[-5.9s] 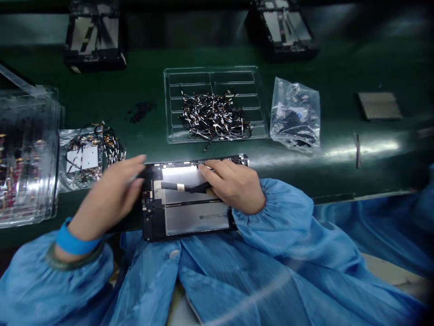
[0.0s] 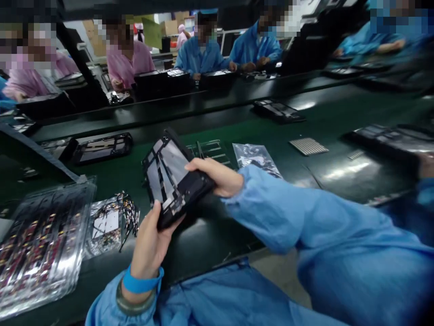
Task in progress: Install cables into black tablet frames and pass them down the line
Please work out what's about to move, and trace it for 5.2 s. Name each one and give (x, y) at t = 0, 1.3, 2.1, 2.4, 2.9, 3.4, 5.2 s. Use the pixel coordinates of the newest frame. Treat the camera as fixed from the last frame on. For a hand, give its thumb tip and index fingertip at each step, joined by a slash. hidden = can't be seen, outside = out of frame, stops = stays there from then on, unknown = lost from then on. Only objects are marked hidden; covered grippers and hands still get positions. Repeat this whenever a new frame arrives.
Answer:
black tablet frame with silver panels: (174, 178) (193, 239) stops
black tweezers: hidden (298, 182) (196, 198) (199, 191) (203, 190) (205, 188) hidden
left hand: (157, 196)/(167, 198) (174, 215)/(172, 205) (192, 219)/(186, 219) (187, 220)/(178, 209) (157, 221)/(148, 214) (56, 247)/(47, 247) unknown
right hand: (183, 165)/(191, 172) (277, 177)/(281, 179) (186, 195)/(190, 202) (187, 190)/(192, 197) (187, 196)/(192, 198) (188, 192)/(196, 194) unknown

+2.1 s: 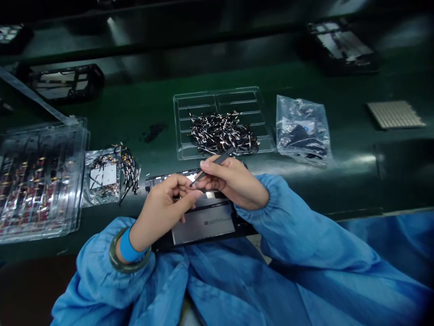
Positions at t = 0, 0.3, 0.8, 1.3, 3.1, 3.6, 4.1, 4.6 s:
black tweezers: (210, 168) (216, 158) (219, 156) (224, 154) hidden hidden (200, 185) (204, 172)
thin black flex cable: hidden hidden hidden hidden hidden (167, 170) (171, 162) (179, 167)
left hand: (200, 193)/(193, 191) (194, 192)/(183, 176) (156, 186)/(146, 176) (40, 200)/(32, 197) unknown
right hand: (198, 163)/(201, 171) (200, 155)/(204, 165) (196, 162)/(201, 164) (199, 157)/(208, 160) unknown

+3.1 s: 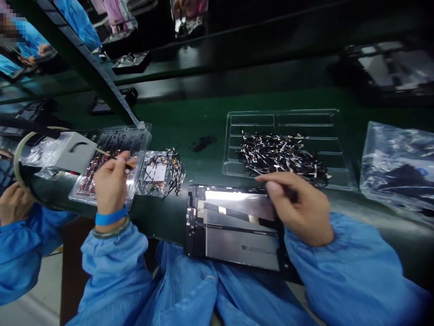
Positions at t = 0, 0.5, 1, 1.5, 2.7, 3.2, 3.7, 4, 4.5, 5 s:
black tweezers: hidden hidden (251, 203) (259, 191) (293, 186) (259, 212) hidden hidden hidden hidden
thin black flex cable: hidden (216, 179) (224, 173) (231, 180) (266, 170) hidden hidden hidden hidden hidden

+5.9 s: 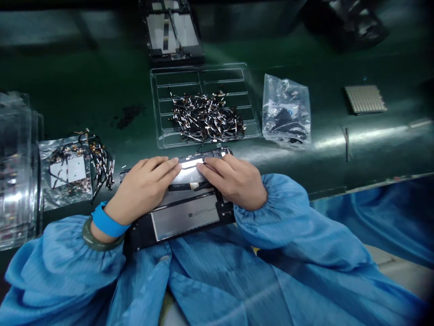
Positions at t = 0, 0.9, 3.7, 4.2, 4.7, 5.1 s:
black tablet frame with silver panels: (180, 199) (45, 117) outside stops
black tablet frame with silver panels: (347, 20) (347, 20) hidden hidden (186, 110) (155, 175)
black tweezers: hidden (267, 186) hidden hidden (282, 127) (341, 159)
thin black flex cable: hidden hidden hidden hidden (114, 181) (48, 177)
left hand: (167, 178)/(182, 169) (140, 136)/(152, 167) unknown
right hand: (208, 172)/(198, 166) (244, 187)/(231, 174) unknown

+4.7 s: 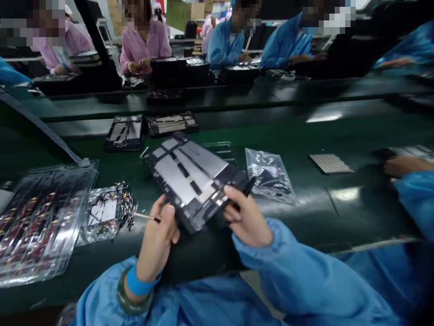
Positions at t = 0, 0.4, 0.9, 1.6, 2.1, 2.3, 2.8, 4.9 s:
black tablet frame with silver panels: (193, 179) (171, 213) (196, 245) stops
black tweezers: (247, 188) (306, 213) (306, 205) (304, 200) (235, 202) (228, 201) (224, 204) (291, 202)
thin black flex cable: (146, 216) (112, 210) (131, 197) (154, 180) (185, 201) (183, 206) (180, 205) hidden
left hand: (170, 203)/(167, 198) (143, 216)/(142, 203) (177, 211)/(176, 197) (170, 188)/(178, 189) (214, 219)/(214, 216) (208, 221)/(211, 222) (208, 220)/(209, 224) unknown
right hand: (224, 188)/(229, 196) (296, 203)/(275, 205) (286, 196)/(287, 194) (285, 193)/(288, 194) (226, 202)/(224, 206) (220, 198)/(219, 202) (219, 200)/(216, 204) (272, 195)/(273, 197)

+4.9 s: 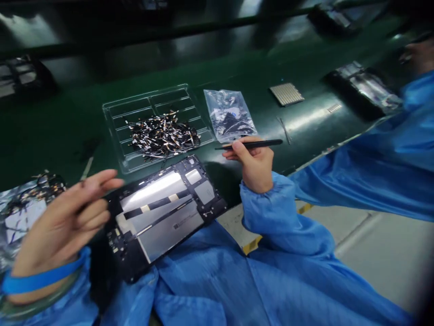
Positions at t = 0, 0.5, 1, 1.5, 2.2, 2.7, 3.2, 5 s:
black tweezers: (250, 145) (167, 172) (175, 159) (171, 164) (167, 201) (157, 184) (138, 240) (161, 203)
thin black flex cable: hidden (128, 197) (114, 195) (113, 193) (121, 206) (134, 203) (123, 215) hidden
right hand: (231, 142)/(232, 144) (152, 173)/(161, 177) (152, 166)/(160, 167) (151, 173)/(157, 173) (151, 197)/(149, 201) (128, 192)/(131, 195) (129, 224)/(134, 226) (165, 188)/(157, 185)

